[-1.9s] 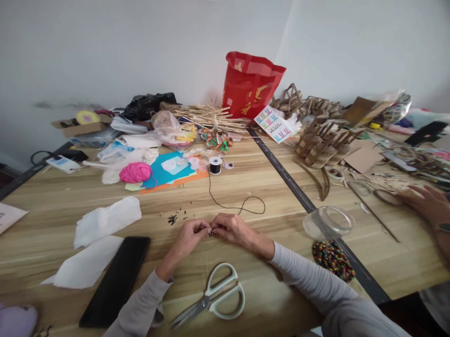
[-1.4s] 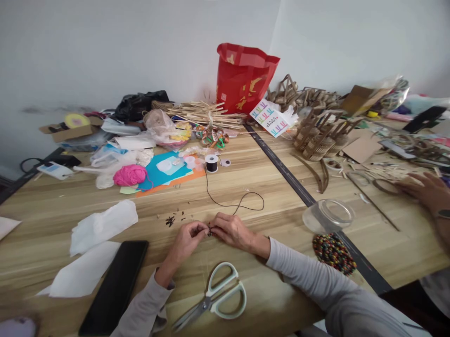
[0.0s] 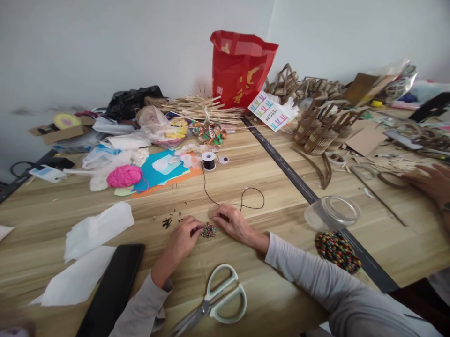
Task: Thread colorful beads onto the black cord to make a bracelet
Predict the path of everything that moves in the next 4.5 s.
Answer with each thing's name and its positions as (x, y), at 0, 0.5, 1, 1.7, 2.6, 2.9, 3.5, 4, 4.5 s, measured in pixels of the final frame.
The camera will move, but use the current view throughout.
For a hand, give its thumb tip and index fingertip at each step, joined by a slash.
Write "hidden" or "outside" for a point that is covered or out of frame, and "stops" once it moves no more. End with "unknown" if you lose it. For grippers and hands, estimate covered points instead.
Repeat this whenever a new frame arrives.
small multicolored beadwork piece: (208, 229) (207, 230) (210, 233) (213, 237) (208, 235) (208, 238) (212, 236) (212, 233) (208, 236)
left hand: (203, 228)/(209, 229) (202, 226)/(212, 219) (212, 241)/(224, 226) (211, 237)/(222, 227) (207, 226)/(209, 231) (207, 229)/(208, 234) (210, 237)/(210, 239) (213, 246)/(215, 250) (206, 231)/(207, 231)
right hand: (214, 218)/(214, 221) (216, 215)/(215, 218) (217, 213)/(217, 216) (218, 213)/(215, 213) (213, 227)/(209, 228) (212, 230)/(211, 231) (215, 227)/(214, 229) (217, 223)/(216, 226) (216, 227)/(214, 230)

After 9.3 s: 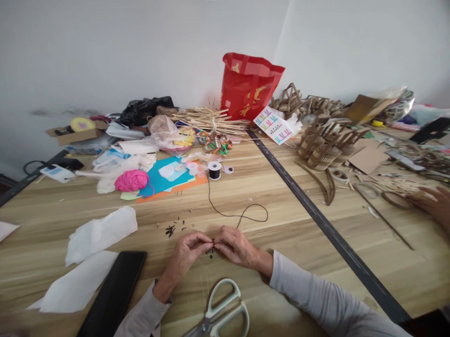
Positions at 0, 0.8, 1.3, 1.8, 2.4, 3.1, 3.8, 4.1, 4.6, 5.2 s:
left hand: (212, 245)/(210, 246) (212, 246)/(210, 248) (212, 243)/(210, 248) (211, 244)/(210, 248) (212, 250)/(211, 253) (213, 253)/(216, 258) (212, 246)/(209, 244) stops
right hand: (216, 247)/(217, 249) (219, 256)/(225, 252) (215, 249)/(214, 247) (217, 246)/(215, 247) (225, 224)/(226, 227) (221, 233)/(224, 235) (218, 243)/(218, 245) stops

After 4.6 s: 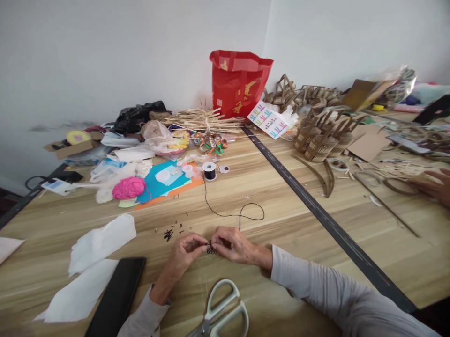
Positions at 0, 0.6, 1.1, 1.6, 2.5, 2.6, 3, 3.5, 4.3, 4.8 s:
right hand: (213, 247)/(214, 248) (215, 246)/(214, 249) (214, 247)/(214, 248) (213, 247)/(214, 249) (210, 252)/(214, 249) (210, 252)/(214, 250) (212, 254)/(214, 253) (212, 261)/(215, 248) (211, 248)/(211, 250) (211, 245)/(212, 247)

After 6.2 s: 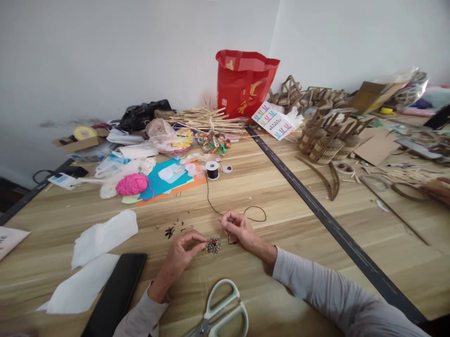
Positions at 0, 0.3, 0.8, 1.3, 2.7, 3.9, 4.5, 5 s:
right hand: (221, 223)/(224, 226) (214, 244)/(217, 245) (214, 250)/(214, 250) stops

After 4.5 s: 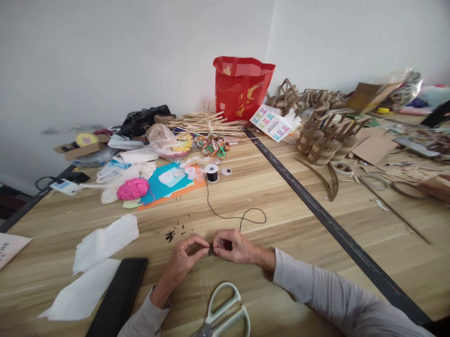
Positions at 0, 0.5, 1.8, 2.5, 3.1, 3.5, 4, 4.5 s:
right hand: (215, 254)/(216, 252) (216, 253)/(216, 253) (216, 252)/(216, 252) (216, 251)/(215, 252) (213, 254)/(214, 252) (212, 256)/(213, 252) (220, 243)/(229, 248) (218, 244)/(218, 240)

